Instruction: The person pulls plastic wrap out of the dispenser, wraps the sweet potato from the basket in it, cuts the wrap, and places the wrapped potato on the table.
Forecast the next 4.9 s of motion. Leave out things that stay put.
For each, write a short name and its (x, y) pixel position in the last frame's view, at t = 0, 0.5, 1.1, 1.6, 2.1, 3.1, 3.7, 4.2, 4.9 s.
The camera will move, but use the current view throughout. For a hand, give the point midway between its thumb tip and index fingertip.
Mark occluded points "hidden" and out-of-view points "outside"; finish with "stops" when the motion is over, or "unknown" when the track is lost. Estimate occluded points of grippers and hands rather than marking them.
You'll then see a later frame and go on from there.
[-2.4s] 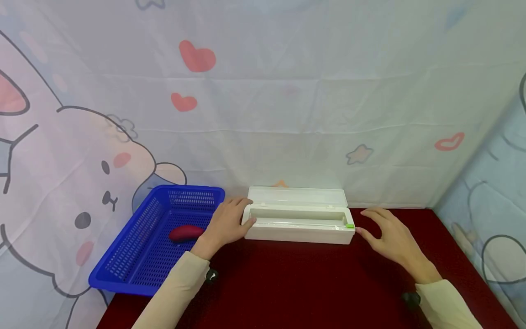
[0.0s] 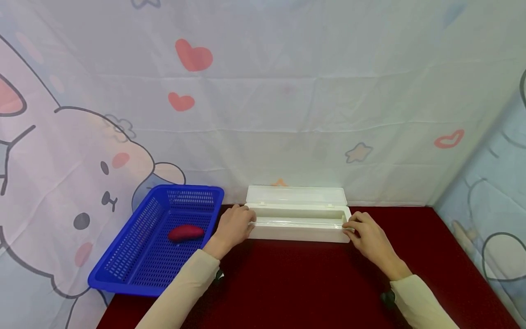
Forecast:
clear plastic wrap sheet: (298, 222) (298, 221) (298, 221) (298, 220) (299, 219) (299, 217) (300, 215) stops
left hand: (253, 220) (253, 219) (251, 217) (252, 215) (252, 214) (251, 209) (250, 207) (250, 204) (248, 199)
right hand: (337, 226) (338, 224) (339, 222) (339, 220) (339, 218) (341, 214) (341, 211) (343, 208) (344, 204)

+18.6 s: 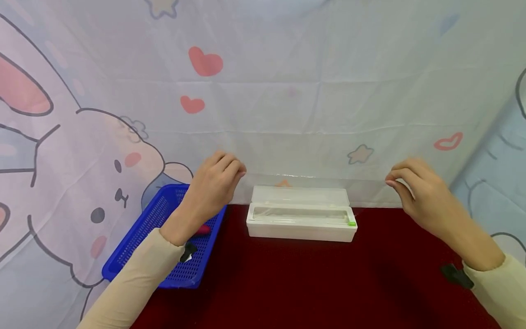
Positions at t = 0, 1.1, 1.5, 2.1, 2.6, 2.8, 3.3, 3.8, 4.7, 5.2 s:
clear plastic wrap sheet: (309, 196) (309, 218) (308, 227) (307, 235) (306, 245) (306, 247) (304, 252) (303, 262) (304, 270) (305, 274)
left hand: (243, 171) (243, 198) (243, 204) (243, 220) (242, 234) (243, 239) (245, 253) (247, 268) (247, 289) (248, 294)
right hand: (378, 181) (377, 213) (374, 220) (373, 233) (370, 247) (369, 253) (368, 271) (365, 290) (359, 315) (362, 324)

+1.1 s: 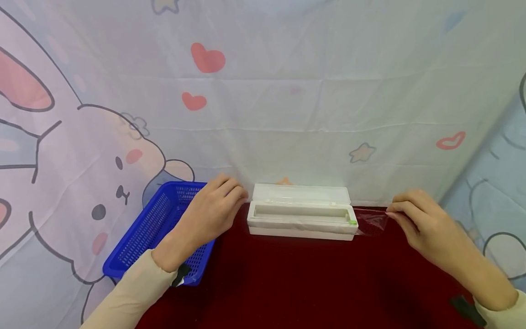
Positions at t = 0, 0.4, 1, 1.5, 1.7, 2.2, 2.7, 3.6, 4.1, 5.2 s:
clear plastic wrap sheet: (311, 217) (310, 226) (309, 234) (307, 243) (307, 246) (305, 251) (305, 260) (305, 269) (306, 273) (305, 273)
left hand: (244, 196) (245, 202) (245, 218) (244, 232) (244, 237) (247, 251) (248, 266) (248, 287) (249, 292) (249, 297)
right hand: (379, 211) (376, 219) (375, 232) (372, 246) (371, 252) (370, 270) (367, 289) (360, 313) (362, 322) (361, 326)

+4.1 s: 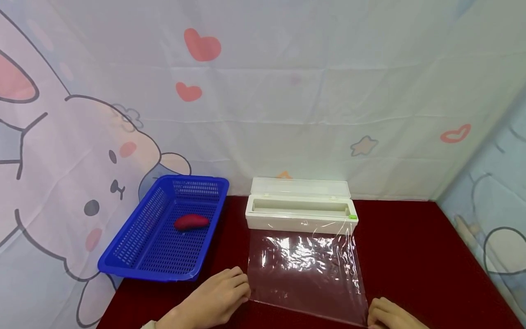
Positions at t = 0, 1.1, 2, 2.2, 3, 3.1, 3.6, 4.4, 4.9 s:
left hand: (248, 288) (248, 293) (248, 293) (248, 295) (245, 300) (244, 300) (243, 298) (238, 290) (234, 286)
right hand: (361, 318) (360, 321) (354, 314) (354, 314) (355, 316) (355, 316) (351, 315) (348, 307) (348, 309)

